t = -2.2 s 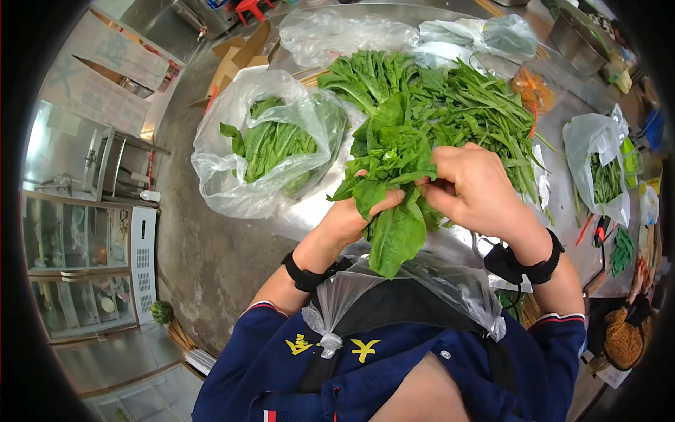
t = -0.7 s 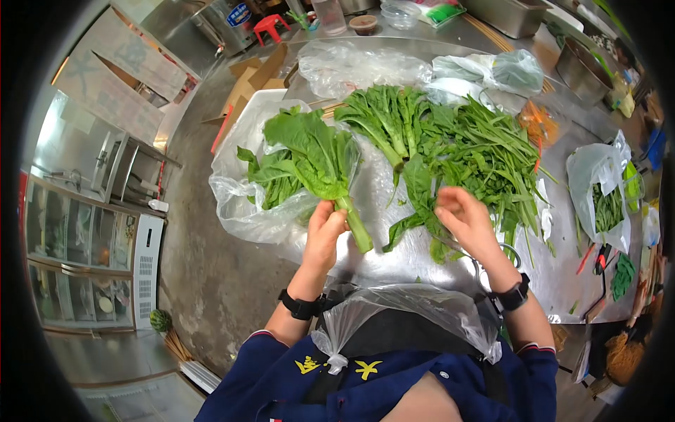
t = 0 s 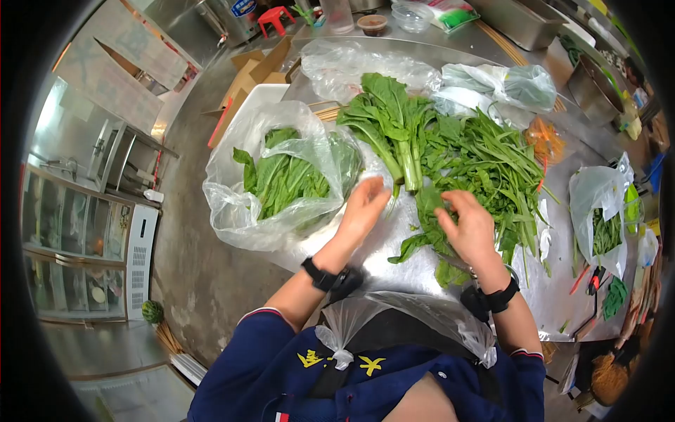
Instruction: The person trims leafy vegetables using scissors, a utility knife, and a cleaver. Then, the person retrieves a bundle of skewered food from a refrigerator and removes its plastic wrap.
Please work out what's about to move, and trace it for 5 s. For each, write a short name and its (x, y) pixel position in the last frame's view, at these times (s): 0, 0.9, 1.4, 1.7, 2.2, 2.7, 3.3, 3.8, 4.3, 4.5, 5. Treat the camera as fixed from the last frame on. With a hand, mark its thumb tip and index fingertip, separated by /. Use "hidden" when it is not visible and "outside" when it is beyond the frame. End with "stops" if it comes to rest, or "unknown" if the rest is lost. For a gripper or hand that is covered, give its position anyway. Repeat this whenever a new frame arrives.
clear plastic bag of greens: (283, 177) (265, 187) (220, 197) (244, 218) (277, 227) (296, 240) (305, 253) (294, 247) (304, 240) (304, 242) (306, 250)
left hand: (385, 187)/(379, 178) (252, 214)/(239, 192) (186, 264)/(188, 235) (185, 271)/(196, 249) (288, 271)/(304, 263) (267, 279)/(263, 267) (300, 281)/(303, 271) (279, 239)/(255, 216) (268, 238)/(232, 220) (279, 243)/(263, 218) (303, 228)/(300, 227)
right hand: (439, 212)/(443, 194) (314, 175)/(305, 145) (369, 78)/(353, 69) (385, 169)/(382, 106) (283, 180)/(280, 164) (339, 194)/(345, 188) (331, 224)/(328, 219) (311, 200)/(305, 200) (372, 244)/(376, 241) (359, 249)/(350, 242) (328, 255)/(295, 215)

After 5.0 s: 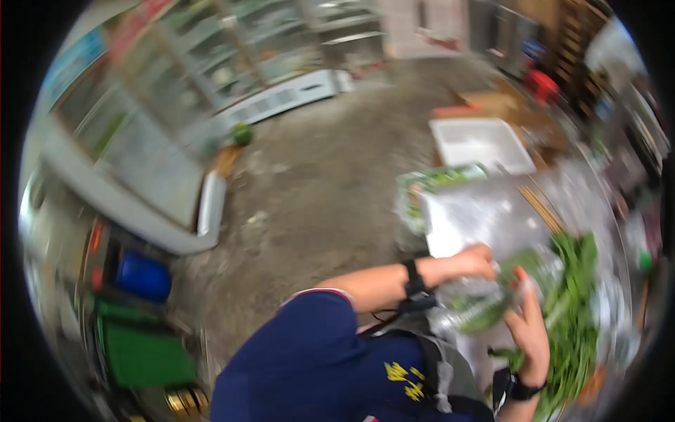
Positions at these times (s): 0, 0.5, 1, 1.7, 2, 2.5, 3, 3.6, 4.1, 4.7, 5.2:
clear plastic bag of greens: (496, 292) (487, 288) (487, 286) (489, 281) (494, 288) (490, 290) (489, 297) (489, 287) (501, 216) (494, 210) (494, 210)
long leafy lettuce stalk: (575, 276) (575, 276) (575, 276) (575, 276) (575, 276) (575, 276) (575, 276) (575, 276) (575, 276) (573, 287) (557, 294)
metal kitchen scissors: hidden hidden hidden hidden hidden hidden (529, 415) (513, 411) (505, 415) outside outside
left hand: (491, 272)/(484, 266) (495, 260)/(501, 251) (507, 288)/(516, 256) (513, 262)/(518, 239) (474, 248)/(475, 239) (500, 270)/(493, 277) (509, 291)/(504, 292) (491, 303)/(506, 263) (504, 230)/(518, 203) (554, 309)/(569, 323) (544, 327)/(563, 335)
right hand: (510, 315)/(520, 269) (514, 298)/(524, 257) (495, 284)/(518, 244) (501, 273)/(505, 255) (524, 307)/(517, 312) (535, 308)/(528, 295) (512, 304)/(517, 291) (509, 412)/(523, 405) outside/(513, 420) outside unknown

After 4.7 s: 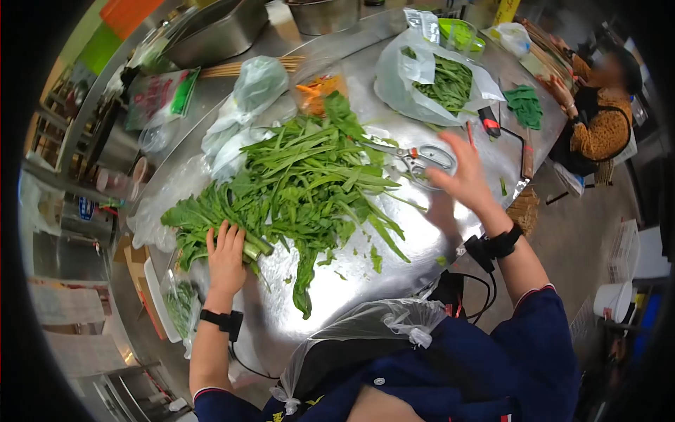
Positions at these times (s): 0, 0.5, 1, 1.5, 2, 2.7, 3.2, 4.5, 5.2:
long leafy lettuce stalk: (216, 224) (227, 251) (232, 266) (233, 263) (203, 286) (244, 339) (253, 346) (263, 345) (241, 355)
red and black utility knife: (488, 120) (488, 120) (488, 120) (488, 120) (496, 115) (348, 205) (299, 282) (301, 287) (291, 298)
left hand: (237, 255)/(242, 228) (255, 263)/(255, 232) (239, 282)/(221, 264) (254, 257)/(251, 240) (133, 306)/(134, 277) (228, 327)/(235, 314) (263, 325)/(248, 317) (228, 347)/(230, 332) (241, 332)/(231, 326)
right hand: (440, 167)/(447, 140) (521, 147)/(526, 138) (540, 139)/(529, 134) (524, 140)/(530, 132) (492, 105)/(488, 102) (361, 240)/(346, 213) (308, 298)/(308, 290) (316, 304)/(288, 288) (306, 316)/(278, 298)

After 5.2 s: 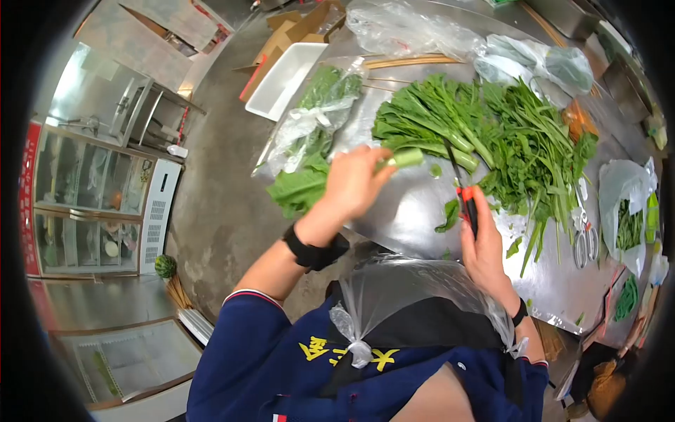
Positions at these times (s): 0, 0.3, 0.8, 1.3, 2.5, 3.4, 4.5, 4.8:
long leafy lettuce stalk: (335, 177) (352, 195) (350, 201) (336, 203) (354, 208) (361, 202) (393, 110) (393, 110)
red and black utility knife: (465, 198) (447, 208) (437, 207) (461, 215) (473, 168) (633, 239) (524, 225) (532, 232)
left hand: (389, 165)/(385, 151) (403, 189)/(401, 177) (406, 190)/(404, 176) (393, 190)/(386, 170) (387, 188)/(383, 177) (390, 185)/(390, 173) (454, 161)/(464, 151) (461, 154)/(471, 139)
right hand: (465, 223)/(474, 187) (451, 230)/(453, 193) (448, 230)/(442, 194) (460, 238)/(459, 208) (472, 184)/(478, 155) (627, 228)/(629, 230) (512, 231)/(519, 221) (519, 229)/(524, 227)

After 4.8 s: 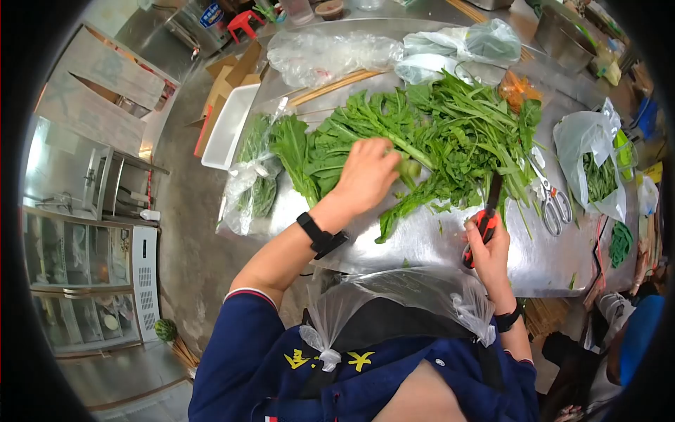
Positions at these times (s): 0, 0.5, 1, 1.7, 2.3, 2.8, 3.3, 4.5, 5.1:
broad-leaved lettuce stalk: (359, 164) (380, 204) (382, 221) (384, 220) (379, 223) (377, 208) (341, 216) (365, 199) (266, 156)
red and black utility knife: (485, 222) (449, 170) (441, 165) (441, 172) (435, 172) (475, 153) (436, 175) (481, 171) (456, 198)
left hand: (391, 169)/(396, 152) (392, 139)/(407, 126) (409, 164)/(414, 159) (417, 177)/(421, 159) (405, 162)/(415, 153) (371, 138)/(392, 129) (355, 144)/(377, 130) (314, 121)/(338, 106) (287, 194)/(306, 178)
right hand: (467, 224)/(473, 220) (447, 175)/(454, 157) (453, 169)/(451, 157) (450, 177)/(450, 164) (439, 177)/(442, 164) (471, 157)/(479, 142) (426, 182)/(432, 154) (471, 176)/(479, 163) (446, 199)/(453, 184)

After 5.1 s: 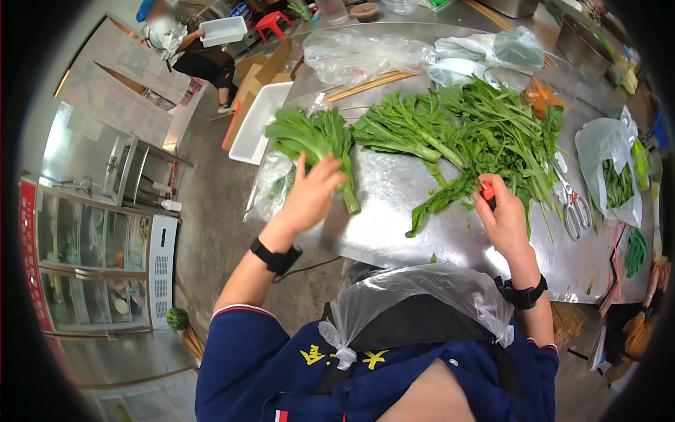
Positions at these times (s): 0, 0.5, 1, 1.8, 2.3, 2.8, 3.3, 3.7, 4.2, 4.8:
broad-leaved lettuce stalk: (308, 142) (324, 148) stops
short leafy lettuce stalk: (395, 139) (391, 141) (399, 176) (421, 215) (416, 217) (418, 222) (417, 204) (428, 202) (438, 197) (425, 211)
red and black utility knife: (486, 192) (504, 192) (492, 171) (464, 174) (518, 150) (484, 156) (476, 184) (473, 189) (513, 185) (471, 180)
left hand: (323, 182)/(344, 167) (421, 152)/(429, 143) (412, 131)/(425, 117) (445, 171)/(454, 162) (439, 178)/(451, 166) (430, 179)/(450, 155) (447, 170)/(448, 162) (446, 178)/(447, 167) (447, 165)/(457, 155) (428, 156)/(446, 157)
right hand: (477, 193)/(484, 179) (493, 195)/(500, 182) (477, 173)/(486, 153) (474, 174)/(471, 161) (505, 156)/(511, 142) (485, 164)/(487, 151) (472, 187)/(478, 169) (471, 193)/(478, 177) (501, 185)/(507, 175) (472, 185)/(476, 168)

